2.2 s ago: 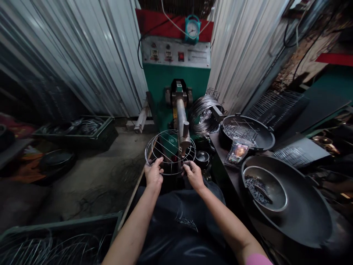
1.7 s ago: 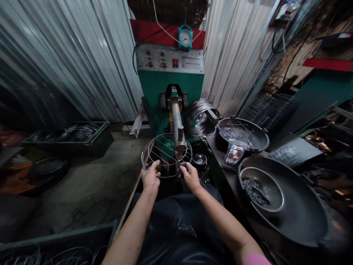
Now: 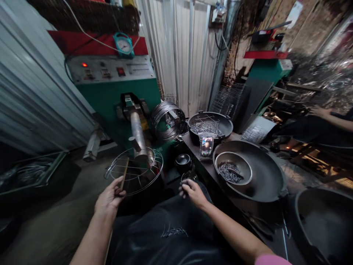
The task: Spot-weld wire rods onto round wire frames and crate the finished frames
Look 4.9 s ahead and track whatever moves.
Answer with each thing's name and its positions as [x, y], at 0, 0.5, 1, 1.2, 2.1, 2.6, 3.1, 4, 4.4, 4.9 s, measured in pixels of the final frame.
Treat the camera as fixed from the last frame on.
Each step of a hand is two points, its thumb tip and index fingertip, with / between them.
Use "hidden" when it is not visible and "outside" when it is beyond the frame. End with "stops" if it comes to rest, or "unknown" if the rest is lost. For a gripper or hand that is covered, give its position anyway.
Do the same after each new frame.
round wire rack frame: [135, 172] [136, 168] [137, 167] [136, 166] [135, 170] [135, 172] [135, 174] [137, 168] [136, 166] [136, 164]
left hand: [124, 177]/[111, 183] [127, 178]/[116, 183] [129, 176]/[117, 182] [128, 175]/[117, 182] [127, 177]/[119, 188] unknown
right hand: [182, 184]/[180, 185] [152, 179]/[150, 180] [152, 175]/[151, 176] [152, 173]/[150, 175] [183, 183]/[180, 179] [191, 198]/[188, 198] [151, 183]/[148, 182] [152, 177]/[150, 178] [151, 172]/[149, 174] [160, 182]/[158, 178]

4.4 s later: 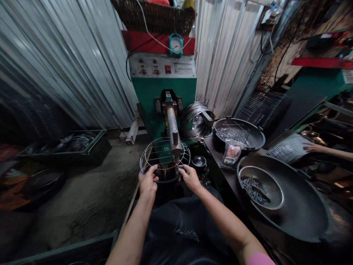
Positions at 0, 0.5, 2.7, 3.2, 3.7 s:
left hand: [158, 165]/[149, 167] [153, 165]/[148, 169] [169, 209]/[170, 200] unknown
right hand: [179, 169]/[177, 170] [185, 181]/[183, 177] unknown

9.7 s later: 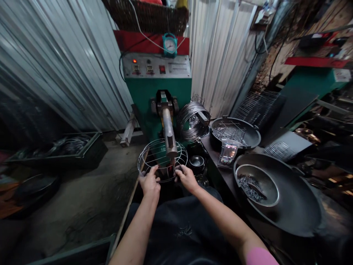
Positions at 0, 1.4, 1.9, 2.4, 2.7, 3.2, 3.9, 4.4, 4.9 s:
left hand: [158, 165]/[148, 169] [148, 168]/[141, 173] [150, 168]/[143, 173] [157, 169]/[150, 173] [158, 169]/[150, 172] [156, 166]/[150, 170] [142, 163]/[145, 169] [146, 161]/[142, 165] unknown
right hand: [176, 170]/[175, 171] [203, 195]/[204, 197] [186, 170]/[184, 170] [178, 176]/[176, 176] [179, 175]/[177, 176] [177, 172]/[176, 172] [190, 173]/[186, 171] unknown

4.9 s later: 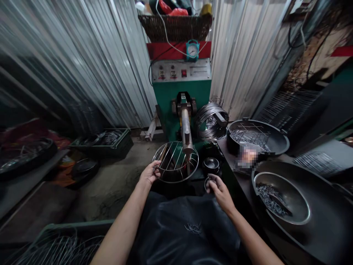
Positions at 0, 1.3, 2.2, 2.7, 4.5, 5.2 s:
right hand: [209, 182]/[207, 179] [191, 169]/[190, 169] [221, 196]/[217, 191] [222, 203]/[220, 199] [190, 174]/[189, 174] [190, 172]/[189, 172]

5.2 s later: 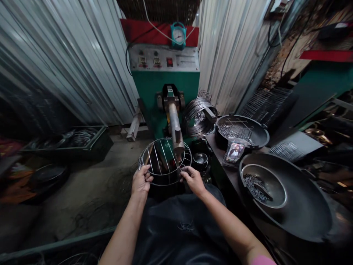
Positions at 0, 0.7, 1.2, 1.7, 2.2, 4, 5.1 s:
left hand: [151, 165]/[144, 170] [153, 161]/[145, 167] [153, 162]/[146, 168] [154, 163]/[145, 168] [156, 164]/[147, 170] [136, 200]/[139, 199] [144, 204]/[140, 202]
right hand: [181, 172]/[181, 172] [182, 166]/[182, 167] [182, 166]/[181, 167] [205, 184]/[202, 184] [181, 174]/[177, 172] [205, 216]/[201, 215] [179, 237]/[181, 235]

